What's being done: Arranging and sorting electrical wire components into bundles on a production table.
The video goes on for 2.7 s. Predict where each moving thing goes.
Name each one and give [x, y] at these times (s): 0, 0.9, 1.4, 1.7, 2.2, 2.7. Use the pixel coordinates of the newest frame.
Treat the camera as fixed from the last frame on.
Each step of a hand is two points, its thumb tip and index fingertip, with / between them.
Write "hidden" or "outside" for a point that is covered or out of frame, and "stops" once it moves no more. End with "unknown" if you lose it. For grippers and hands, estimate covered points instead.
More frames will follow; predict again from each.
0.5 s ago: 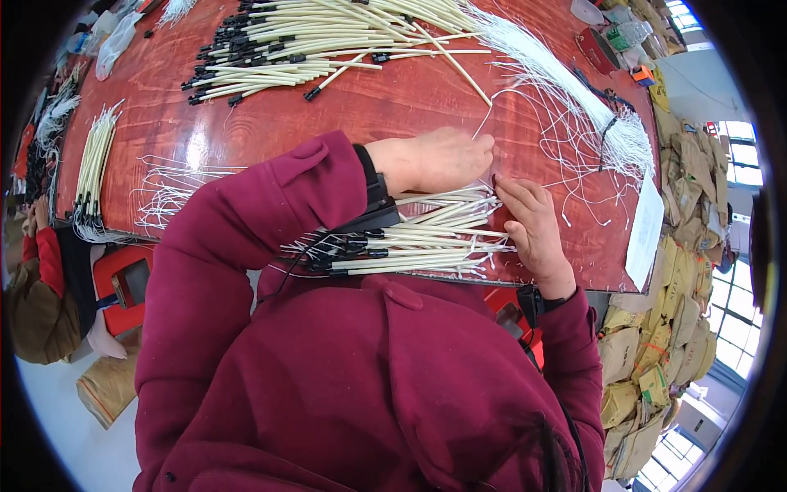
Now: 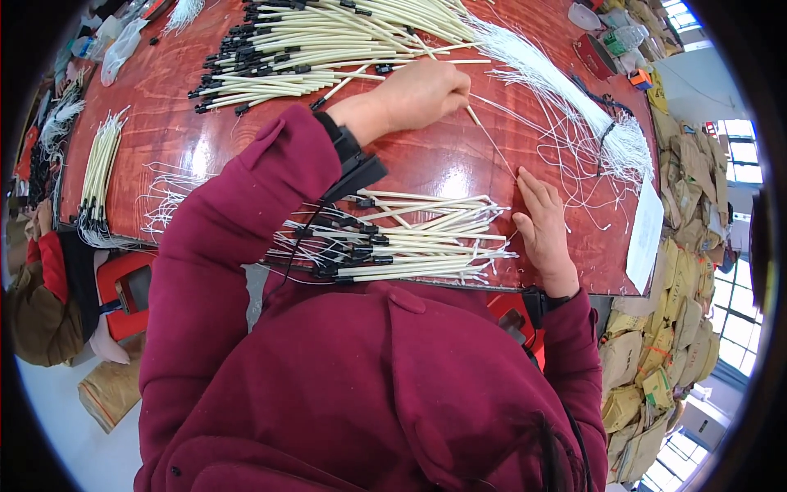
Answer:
thin white wire: [494, 145] [487, 139] [475, 135] [477, 133] stops
left hand: [462, 103]/[455, 98] [448, 89]/[440, 84] [433, 85]/[423, 80] [432, 84]/[424, 78] [440, 79]/[430, 74] [465, 111]/[453, 103]
right hand: [510, 213]/[521, 177] [520, 199]/[522, 178] [524, 196]/[521, 177] [525, 194]/[521, 177] [526, 193]/[521, 177] [488, 143]/[492, 121]

